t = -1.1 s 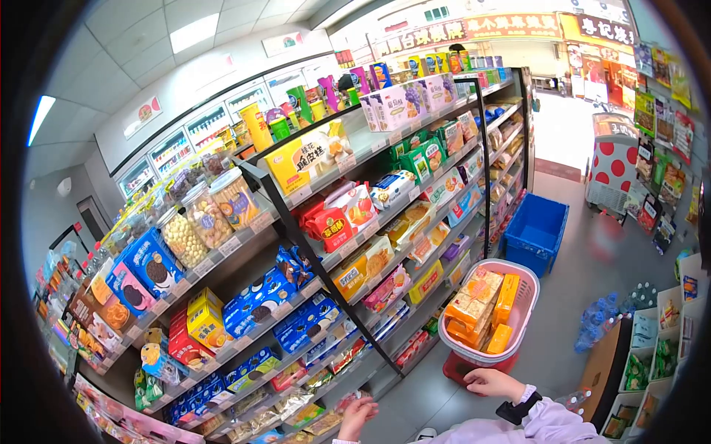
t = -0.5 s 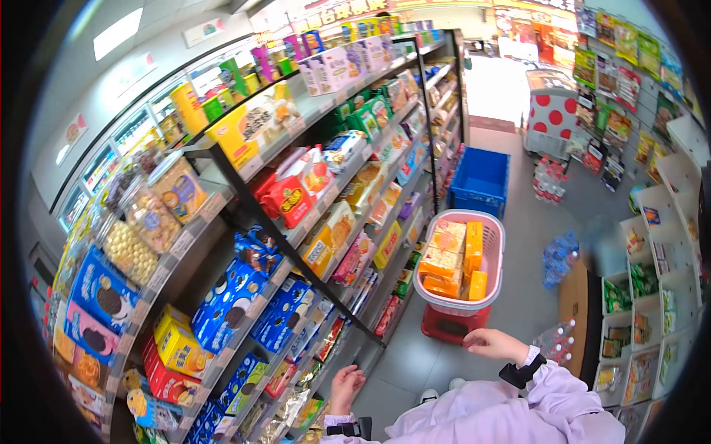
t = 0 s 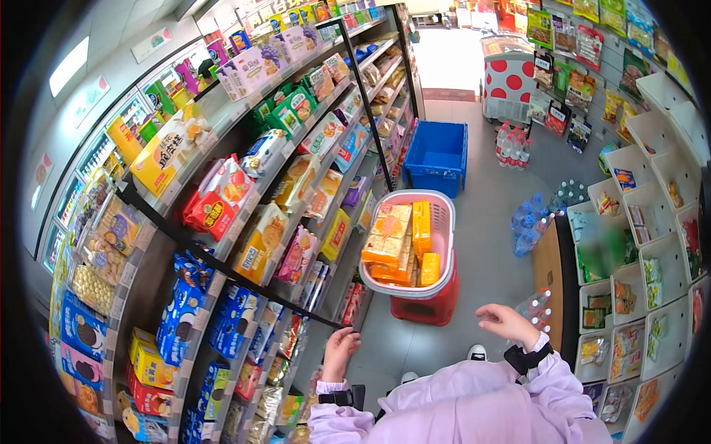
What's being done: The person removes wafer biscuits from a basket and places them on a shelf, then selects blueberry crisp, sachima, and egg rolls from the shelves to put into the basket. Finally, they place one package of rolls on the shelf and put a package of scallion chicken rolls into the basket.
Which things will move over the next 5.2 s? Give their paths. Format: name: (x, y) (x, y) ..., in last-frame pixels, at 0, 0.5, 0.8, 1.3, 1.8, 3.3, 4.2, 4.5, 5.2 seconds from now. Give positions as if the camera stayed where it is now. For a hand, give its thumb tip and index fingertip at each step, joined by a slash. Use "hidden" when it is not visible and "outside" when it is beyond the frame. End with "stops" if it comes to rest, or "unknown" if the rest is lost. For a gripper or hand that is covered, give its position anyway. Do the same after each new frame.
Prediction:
left hand: (350, 336)/(351, 329) (455, 289)/(450, 284) (450, 267)/(444, 265) (425, 212)/(422, 211) (436, 174)/(432, 175) (394, 162)/(391, 165) (395, 210)/(394, 212) (366, 226)/(364, 231) (349, 230)/(346, 228)
right hand: (482, 325)/(479, 314) (548, 278)/(544, 271) (542, 266)/(537, 260) (519, 198)/(514, 193) (507, 151)/(502, 149) (406, 138)/(402, 142) (382, 195)/(372, 192) (376, 199)/(365, 197) (372, 202)/(368, 205)

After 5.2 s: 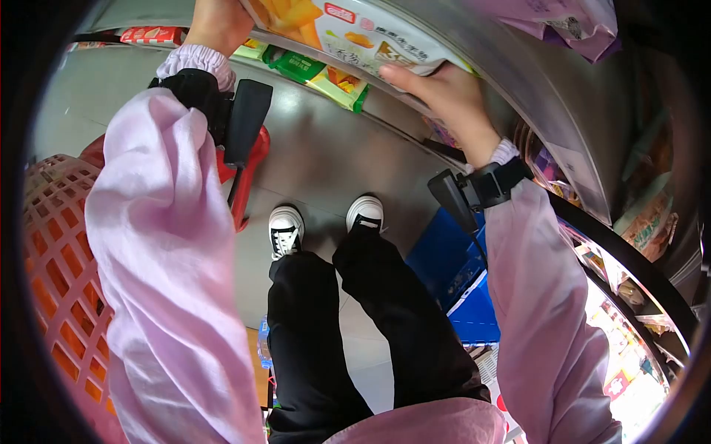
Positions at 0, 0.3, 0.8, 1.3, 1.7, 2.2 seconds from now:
white and green scallion egg roll packs: (353, 31) (365, 56) (354, 141) (344, 300) hidden hidden
left hand: outside outside (203, 75)/(265, 56) (201, 286)/(254, 258) unknown
right hand: (380, 75)/(389, 52) (439, 93)/(445, 61) (444, 167)/(454, 122) (421, 332)/(448, 267) unknown

